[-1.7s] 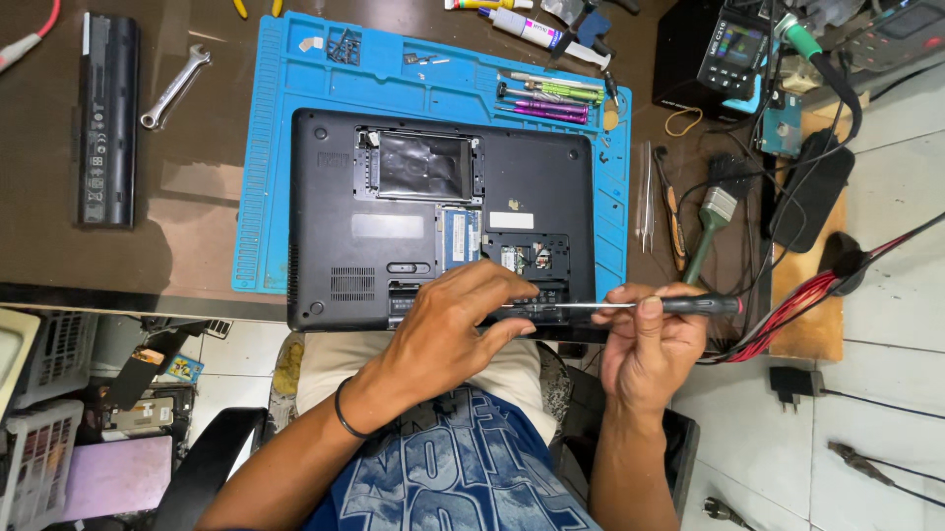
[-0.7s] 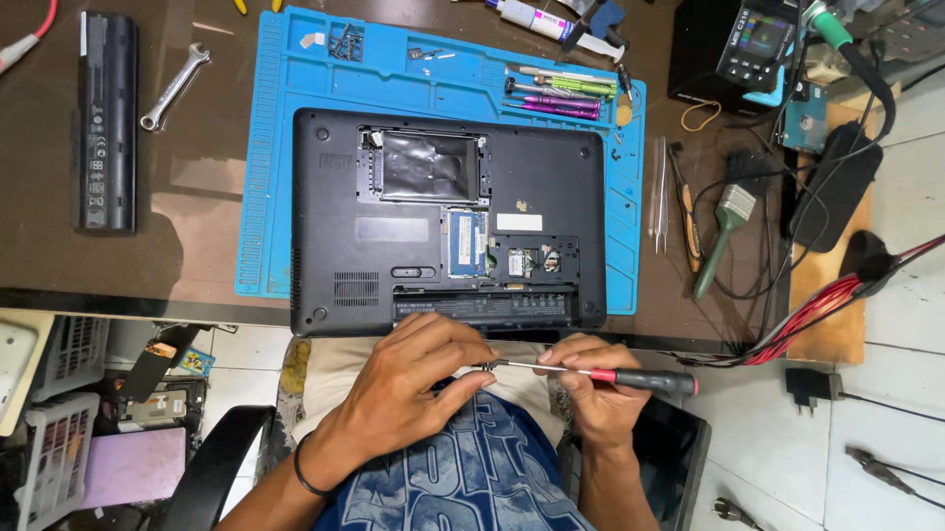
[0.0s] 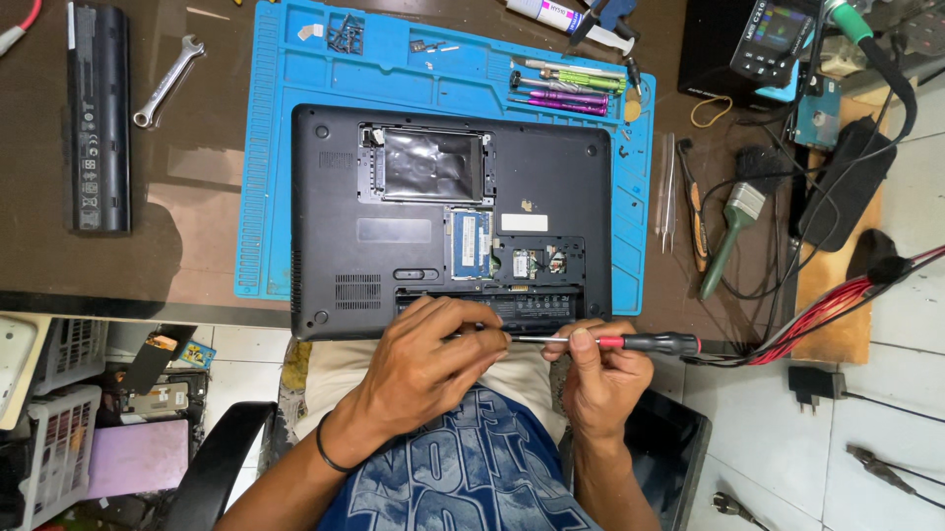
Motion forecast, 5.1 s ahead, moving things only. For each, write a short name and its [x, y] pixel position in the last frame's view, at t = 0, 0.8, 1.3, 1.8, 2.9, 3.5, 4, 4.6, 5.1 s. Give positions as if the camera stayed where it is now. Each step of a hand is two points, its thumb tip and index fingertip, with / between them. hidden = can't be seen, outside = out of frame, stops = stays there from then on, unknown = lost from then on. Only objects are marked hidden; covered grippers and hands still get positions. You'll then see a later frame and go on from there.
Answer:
long screwdriver with black and red handle: [564, 339] [542, 370] [596, 338] [601, 347] [630, 323] [637, 213] [662, 117] [579, 41] [526, 33]
left hand: [502, 348]/[504, 343] [455, 359]/[472, 367] [396, 308]/[390, 300] [410, 306]/[409, 300] [342, 315]/[349, 298] [324, 275]/[321, 229] [335, 244]/[308, 169] [341, 233]/[313, 167] [470, 122]/[457, 49]
right hand: [577, 333]/[579, 345] [551, 375]/[555, 365] [639, 345]/[627, 337] [642, 358]/[635, 346] [643, 329]/[645, 315] [646, 212]/[648, 207] [665, 114]/[672, 113] [563, 43]/[565, 45] [482, 23]/[525, 58]

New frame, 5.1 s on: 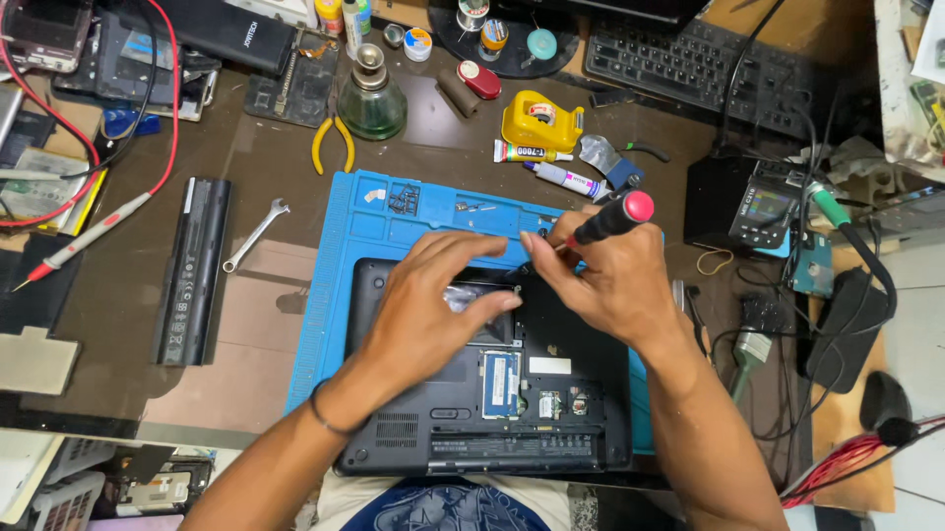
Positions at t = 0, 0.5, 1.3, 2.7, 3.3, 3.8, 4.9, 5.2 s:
long screwdriver with black and red handle: [564, 245] [569, 236] [562, 236] [569, 263] [557, 256] [663, 261] [622, 293] [618, 297]
left hand: [512, 302]/[506, 247] [547, 263]/[564, 258] [549, 260]/[546, 261] [552, 271]/[556, 287] [548, 275]/[545, 269] [536, 276]/[548, 262] [561, 293]/[566, 270] [559, 293]/[566, 293]
right hand: [529, 237]/[562, 260] [543, 247]/[539, 238] [567, 251]/[569, 186] [589, 276]/[607, 168] [556, 269]/[578, 213] [724, 246]/[733, 243] [681, 299]/[684, 290] [682, 302]/[682, 293]

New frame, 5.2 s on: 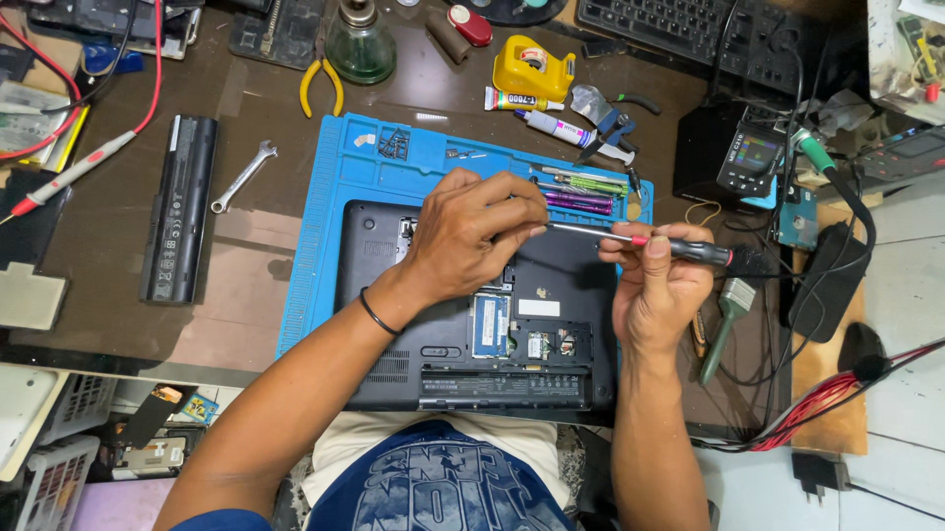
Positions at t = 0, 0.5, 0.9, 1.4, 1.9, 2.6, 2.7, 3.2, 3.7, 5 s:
long screwdriver with black and red handle: [602, 233] [682, 244] [680, 242] [679, 246] [681, 256] [731, 261] [720, 268] [635, 262] [592, 243] [583, 240]
left hand: [544, 226]/[551, 224] [502, 173]/[507, 174] [507, 182]/[514, 179] [507, 185]/[511, 175] [510, 194]/[518, 186] [537, 224]/[553, 193] [522, 197]/[536, 174] [512, 198]/[530, 196] [535, 270]/[545, 245] [564, 268]/[555, 255]
right hand: [664, 240]/[665, 233] [777, 265]/[752, 256] [778, 266]/[755, 257] [772, 272]/[757, 263] [737, 278]/[774, 276] [715, 257]/[718, 250] [702, 266]/[703, 259] [609, 262]/[616, 260] [560, 250]/[563, 246] [560, 247]/[570, 235]

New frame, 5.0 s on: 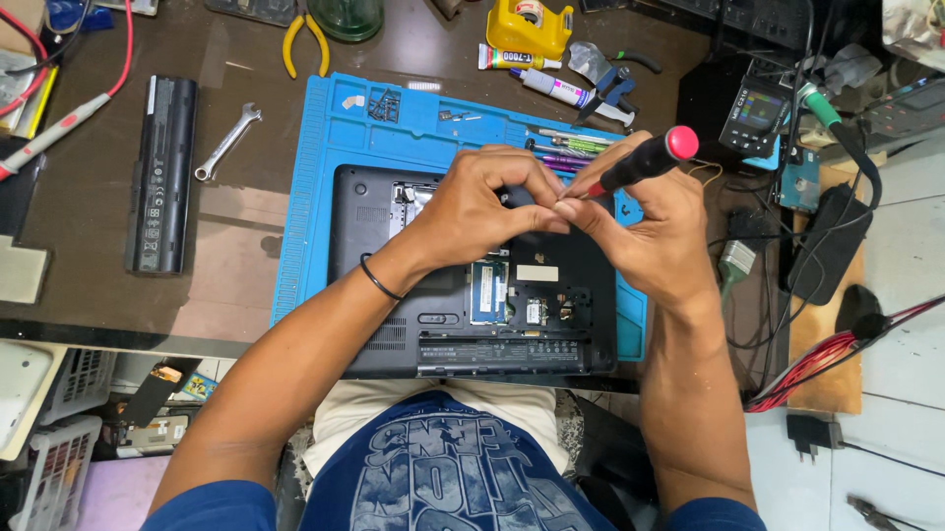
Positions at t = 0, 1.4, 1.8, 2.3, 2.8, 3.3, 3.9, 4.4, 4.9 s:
long screwdriver with black and red handle: [585, 195] [589, 205] [590, 202] [586, 202] [596, 196] [604, 180] [584, 200] [574, 188] [662, 188]
left hand: [565, 225]/[556, 212] [561, 222]/[568, 229] [559, 214]/[565, 222] [558, 219]/[568, 224] [547, 185]/[583, 173] [530, 158]/[552, 132] [575, 218]/[569, 214] [560, 222]/[561, 218] [545, 196]/[553, 181]
right hand: [561, 202]/[571, 189] [643, 203]/[617, 164] [641, 188]/[636, 163] [601, 208]/[656, 148] [604, 172]/[729, 148] [658, 139]/[670, 121] [607, 197]/[661, 138] [568, 184]/[594, 137] [732, 187]/[786, 153]

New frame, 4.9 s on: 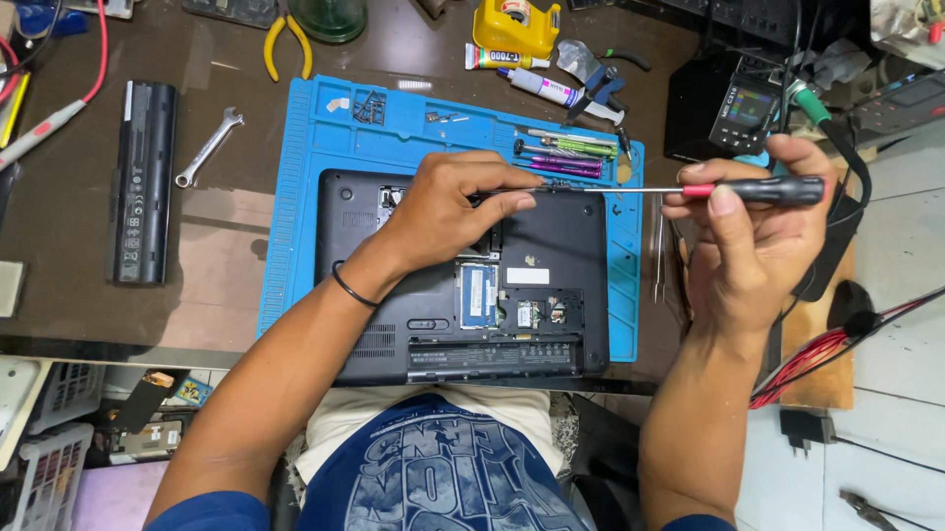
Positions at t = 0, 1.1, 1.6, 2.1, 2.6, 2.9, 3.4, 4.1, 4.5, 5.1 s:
long screwdriver with black and red handle: [650, 190] [615, 199] [614, 204] [616, 217] [627, 224] [663, 236] [682, 231] [678, 232] [681, 231] [647, 222]
left hand: [532, 200]/[541, 185] [531, 199]/[532, 171] [538, 202]/[538, 188] [536, 198]/[538, 198] [509, 159]/[515, 153] [477, 139]/[461, 133] [472, 138]/[485, 153] [499, 159]/[497, 171] [502, 162]/[497, 178] [533, 193]/[526, 185]
right hand: [720, 190]/[774, 154] [671, 208]/[690, 186] [677, 211]/[683, 198] [676, 221]/[674, 207] [662, 225]/[659, 219] [734, 247]/[710, 232] [730, 239]/[737, 233] [718, 232]/[734, 233] [728, 232]/[739, 230] [667, 222]/[692, 225]

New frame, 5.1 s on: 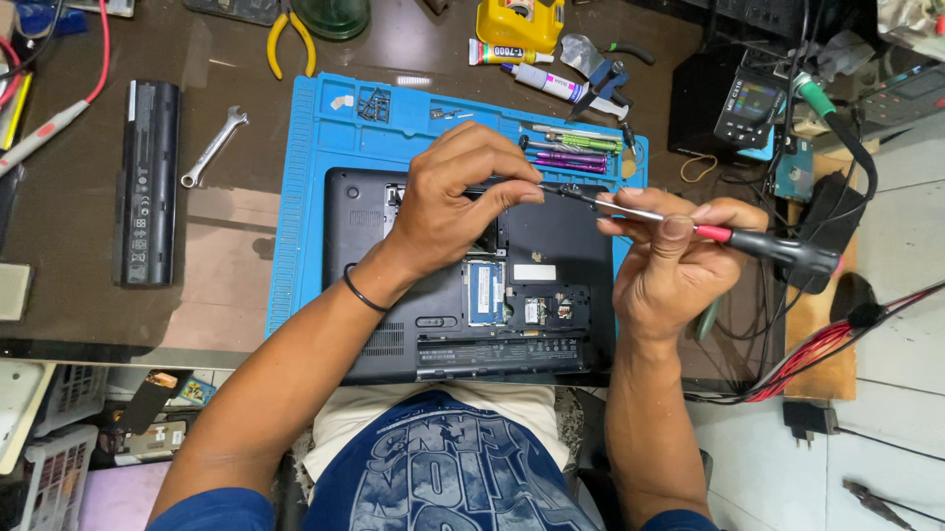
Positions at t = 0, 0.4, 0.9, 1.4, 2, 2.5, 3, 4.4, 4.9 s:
long screwdriver with black and red handle: [657, 217] [645, 213] [635, 198] [635, 200] [684, 201] [692, 205] [703, 207] [799, 315] [732, 291]
left hand: [542, 188]/[535, 181] [529, 177]/[521, 182] [535, 183]/[531, 179] [538, 197]/[540, 189] [508, 160]/[510, 149] [512, 167]/[512, 159] [520, 183]/[510, 179] [408, 283]/[380, 221] [377, 217]/[333, 168]
right hand: [678, 217]/[701, 220] [671, 213]/[701, 215] [664, 200]/[678, 197] [668, 196]/[679, 193] [734, 206]/[730, 201] [751, 215]/[746, 203] [732, 206]/[747, 202] [786, 310]/[789, 310] [740, 286]/[728, 282]

